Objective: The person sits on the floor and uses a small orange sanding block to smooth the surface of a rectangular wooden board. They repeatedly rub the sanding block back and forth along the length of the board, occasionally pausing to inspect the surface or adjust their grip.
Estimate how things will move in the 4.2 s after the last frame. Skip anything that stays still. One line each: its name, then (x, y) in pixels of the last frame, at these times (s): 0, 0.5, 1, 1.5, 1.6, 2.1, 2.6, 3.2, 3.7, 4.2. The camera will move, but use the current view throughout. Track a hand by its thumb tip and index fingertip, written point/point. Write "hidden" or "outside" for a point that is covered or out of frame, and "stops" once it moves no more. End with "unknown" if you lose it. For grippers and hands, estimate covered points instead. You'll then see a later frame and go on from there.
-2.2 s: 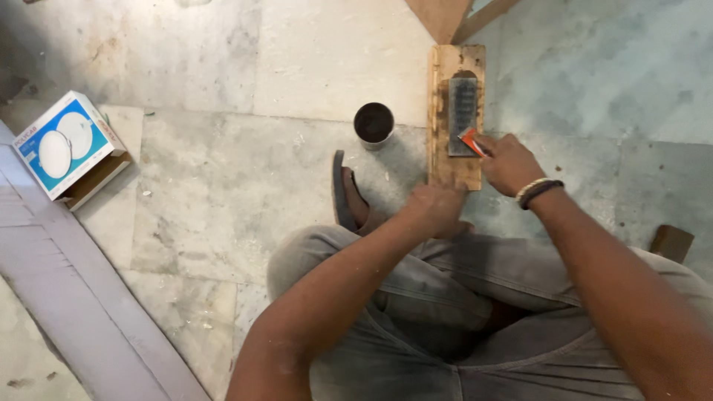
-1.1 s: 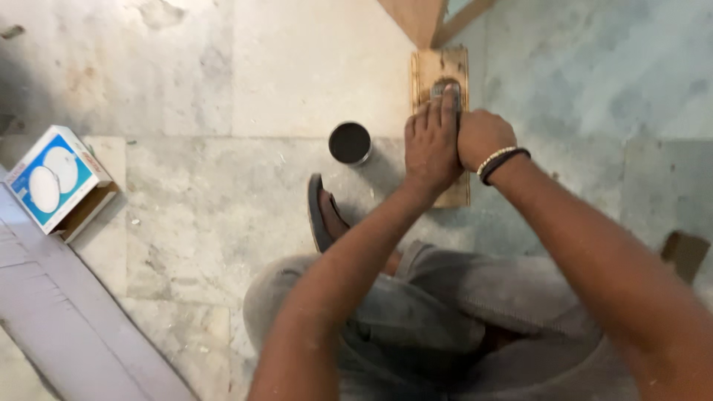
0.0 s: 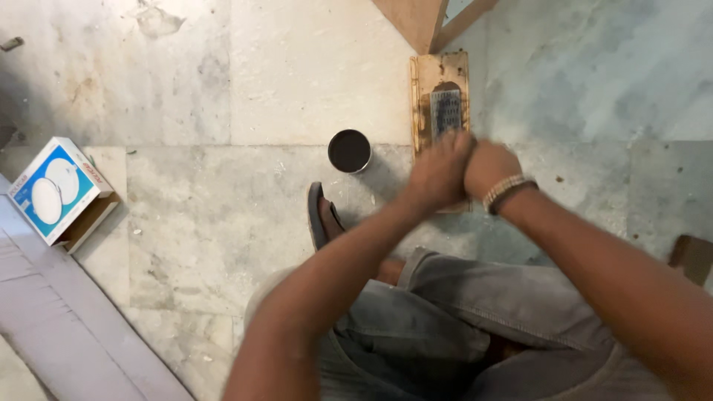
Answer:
orange hand tool: hidden hidden (483, 145) (464, 151) (457, 152) (455, 150) hidden hidden hidden hidden
wooden board with grey sharpening stone: (441, 131) (441, 131) (441, 131) (428, 125) (424, 128) (442, 130) stops
left hand: (478, 181)/(470, 140) (499, 173)/(491, 135) (490, 174)/(468, 113) (450, 180)/(395, 128) (449, 173)/(394, 131) (456, 195)/(442, 121) (480, 228)/(500, 165) (466, 173)/(456, 128) (458, 178)/(445, 128) (466, 179)/(463, 126)
right hand: (467, 166)/(471, 162) (490, 161)/(492, 160) (485, 152)/(493, 140) (447, 158)/(457, 157) (447, 157)/(457, 154) (467, 167)/(468, 139) (485, 181)/(491, 160) (449, 163)/(455, 151) (444, 166)/(452, 154) (450, 133)/(453, 136)

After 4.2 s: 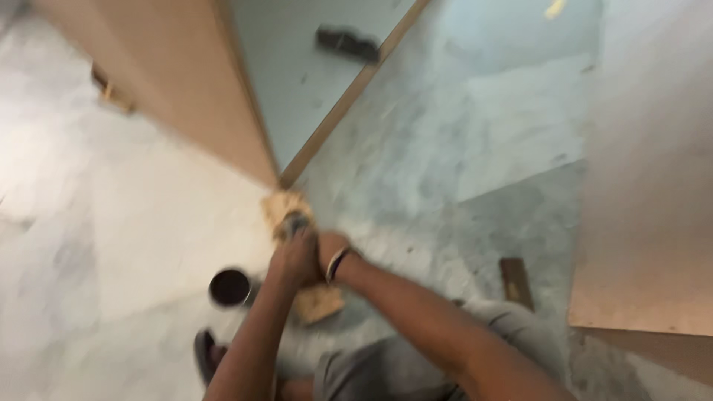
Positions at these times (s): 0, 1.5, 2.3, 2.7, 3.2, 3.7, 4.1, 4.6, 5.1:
left hand: (329, 278)/(313, 238) (346, 296)/(328, 254) (331, 282)/(312, 244) (318, 239)/(314, 215) (340, 266)/(328, 233) (337, 240)/(327, 223) (333, 245)/(322, 223) (323, 263)/(315, 241) (322, 260)/(313, 242)
right hand: (309, 246)/(313, 246) (322, 272)/(327, 264) (332, 272)/(334, 261) (312, 257)/(329, 239) (321, 271)/(335, 255) (321, 258)/(334, 244) (323, 246)/(331, 241) (333, 247)/(339, 248) (321, 254)/(329, 251)

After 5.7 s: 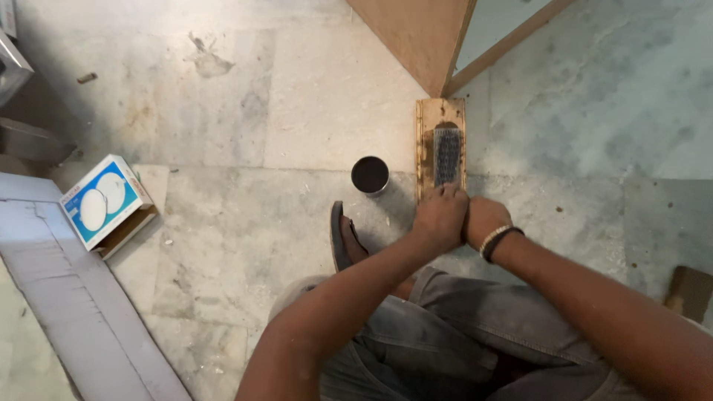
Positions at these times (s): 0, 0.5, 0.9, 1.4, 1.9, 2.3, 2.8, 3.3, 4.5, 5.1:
left hand: (460, 219)/(458, 194) (458, 223)/(458, 198) (470, 228)/(459, 177) (474, 229)/(464, 186) (470, 225)/(465, 189) (485, 191)/(487, 164) (490, 215)/(487, 176) (473, 219)/(479, 186) (483, 222)/(486, 181) (494, 246)/(486, 198)
right hand: (461, 215)/(469, 215) (459, 221)/(468, 217) (462, 205)/(466, 205) (463, 220)/(469, 214) (468, 217)/(473, 216) (476, 184)/(483, 183) (472, 206)/(475, 205) (465, 209)/(470, 211) (462, 215)/(476, 206) (461, 223)/(471, 210)

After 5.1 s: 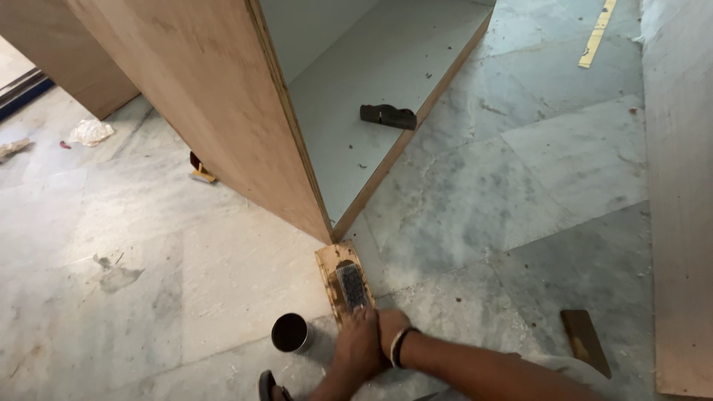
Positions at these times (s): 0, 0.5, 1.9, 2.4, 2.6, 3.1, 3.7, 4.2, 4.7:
left hand: (393, 353)/(370, 311) (382, 323)/(365, 289) (358, 287)/(358, 288) (371, 300)/(375, 303) (371, 302)/(375, 300) (369, 302)/(372, 295) (370, 304)/(368, 289) stops
right hand: (365, 341)/(369, 325) (356, 320)/(360, 305) (381, 307)/(377, 284) (379, 322)/(376, 289) (378, 323)/(375, 288) (376, 326)/(375, 291) (377, 325)/(376, 289) stops

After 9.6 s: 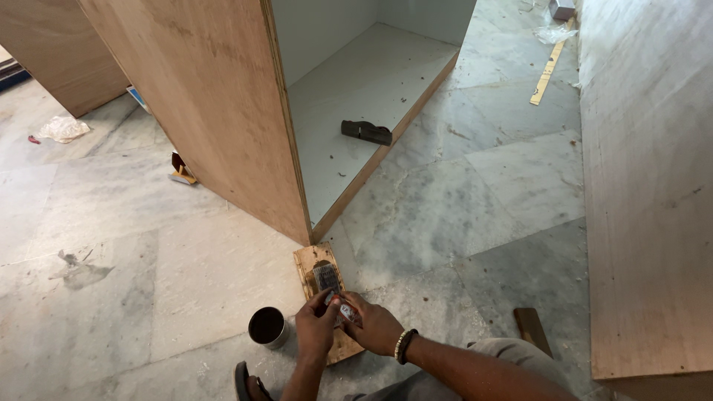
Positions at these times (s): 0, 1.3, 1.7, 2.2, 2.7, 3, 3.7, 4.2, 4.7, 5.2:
left hand: (337, 300)/(331, 290) (332, 298)/(329, 291) (335, 291)/(330, 286) (338, 287)/(343, 292) (330, 290)/(340, 286) (329, 296)/(337, 286) (330, 294)/(337, 287) (333, 293)/(338, 284) (331, 291)/(339, 285) (326, 288)/(333, 295)
right hand: (341, 324)/(347, 292) (343, 322)/(347, 292) (339, 315)/(339, 292) (348, 301)/(336, 299) (346, 293)/(336, 322) (348, 295)/(340, 324) (348, 295)/(344, 320) stops

